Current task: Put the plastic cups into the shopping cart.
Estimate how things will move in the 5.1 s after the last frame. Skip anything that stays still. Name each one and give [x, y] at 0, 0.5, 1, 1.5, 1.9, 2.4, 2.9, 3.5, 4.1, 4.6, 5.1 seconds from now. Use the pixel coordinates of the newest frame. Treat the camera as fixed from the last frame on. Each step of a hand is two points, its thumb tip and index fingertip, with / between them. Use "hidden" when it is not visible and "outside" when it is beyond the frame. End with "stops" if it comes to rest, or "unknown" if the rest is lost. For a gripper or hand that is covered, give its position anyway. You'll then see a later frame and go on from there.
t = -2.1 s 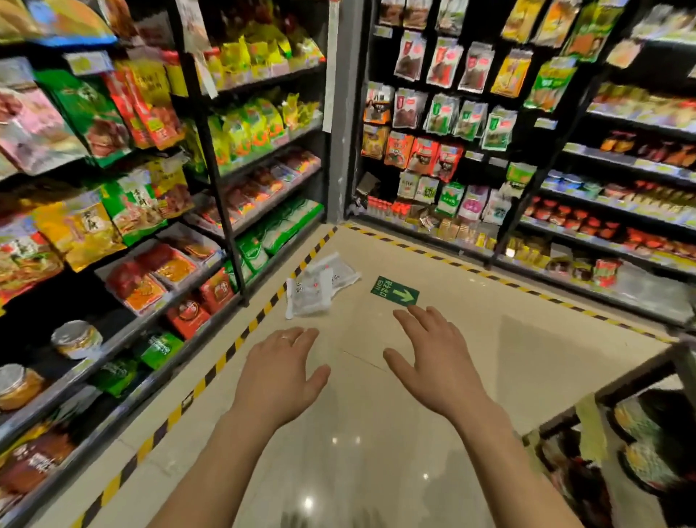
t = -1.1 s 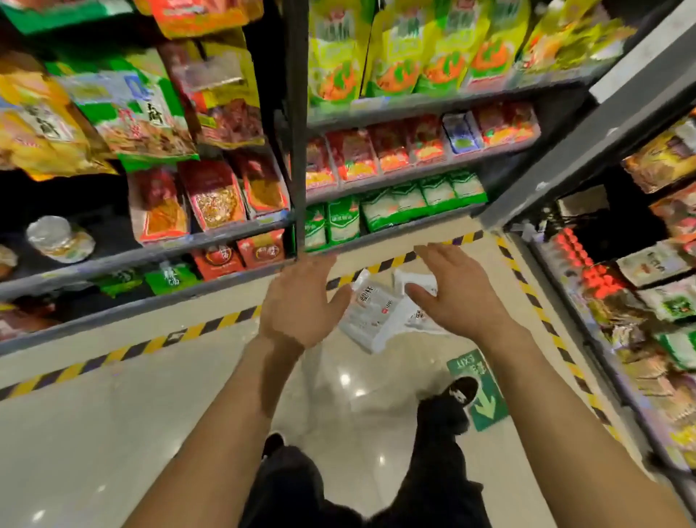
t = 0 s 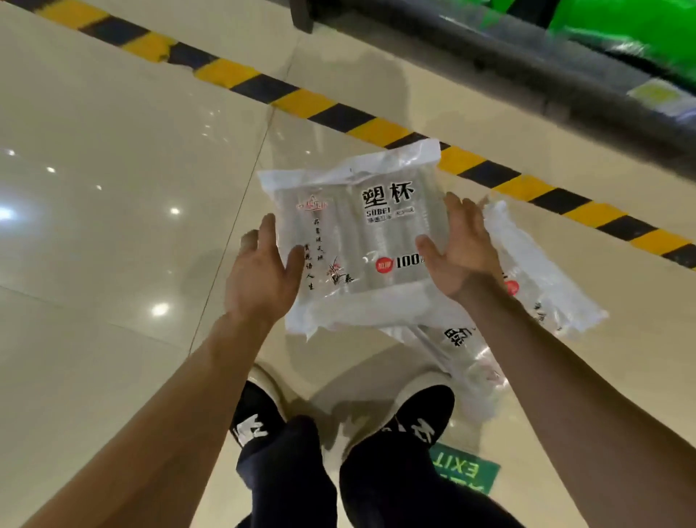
clear pack of plastic cups: [357, 240] [331, 205] hidden hidden hidden hidden hidden hidden hidden hidden hidden
left hand: [299, 245]/[268, 213] [240, 229]/[171, 178] unknown
right hand: [421, 233]/[449, 193] [414, 197]/[453, 133] unknown

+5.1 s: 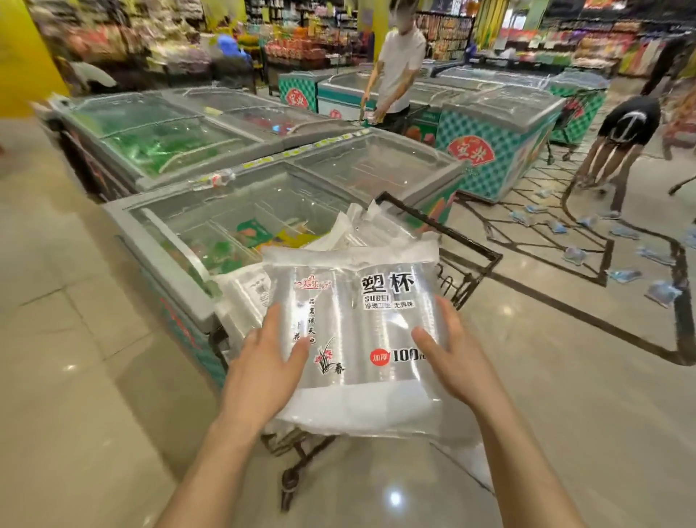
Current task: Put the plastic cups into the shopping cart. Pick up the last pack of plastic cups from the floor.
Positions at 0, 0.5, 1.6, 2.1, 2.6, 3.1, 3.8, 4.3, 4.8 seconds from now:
clear pack of plastic cups: [353, 337] [307, 260] [296, 253] [301, 240] hidden hidden hidden hidden hidden
left hand: [305, 332]/[276, 293] [274, 262]/[246, 242] [257, 250]/[227, 237] [190, 260]/[137, 254] unknown
right hand: [415, 325]/[437, 288] [342, 244]/[354, 223] [299, 230]/[297, 219] [230, 221]/[209, 196] unknown

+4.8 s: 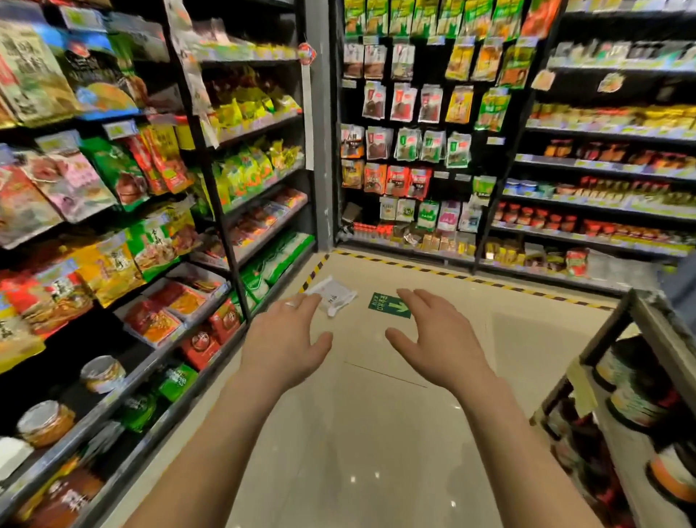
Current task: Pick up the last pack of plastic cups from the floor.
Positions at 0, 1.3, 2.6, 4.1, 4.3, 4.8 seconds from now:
clear pack of plastic cups: [332, 295] [332, 295] [328, 289] [309, 127] [317, 136] [382, 156]
left hand: [333, 329]/[321, 293] [313, 191]/[306, 189] [320, 291]/[310, 288] [303, 123]/[288, 120] [319, 127]/[309, 125] [407, 140]/[414, 135]
right hand: [389, 326]/[399, 285] [329, 191]/[330, 185] [335, 281]/[336, 274] [307, 116]/[292, 112] [313, 120]/[293, 116] [369, 130]/[346, 123]

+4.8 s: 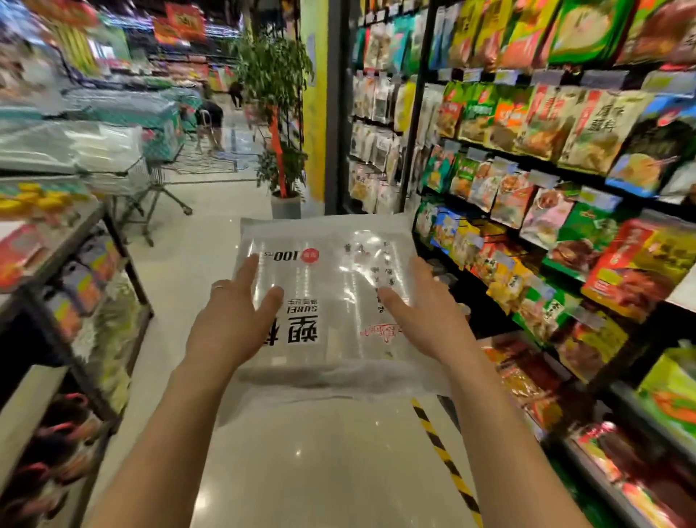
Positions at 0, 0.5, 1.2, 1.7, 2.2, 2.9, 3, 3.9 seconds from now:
clear pack of plastic cups: [328, 305] [206, 271] [202, 181] [176, 155] [174, 141] [174, 125] [171, 125] [154, 115]
left hand: [278, 283]/[252, 247] [145, 252]/[121, 227] [169, 165]/[152, 152] [150, 140]/[137, 131] [154, 127]/[143, 120] [159, 114]/[149, 109] [156, 115]/[147, 110] [143, 107]/[134, 103]
right hand: [380, 283]/[409, 248] [237, 241]/[265, 209] [221, 160]/[234, 144] [189, 139]/[202, 129] [185, 127]/[194, 121] [183, 114]/[187, 109] [180, 114]/[184, 110] [161, 105]/[162, 104]

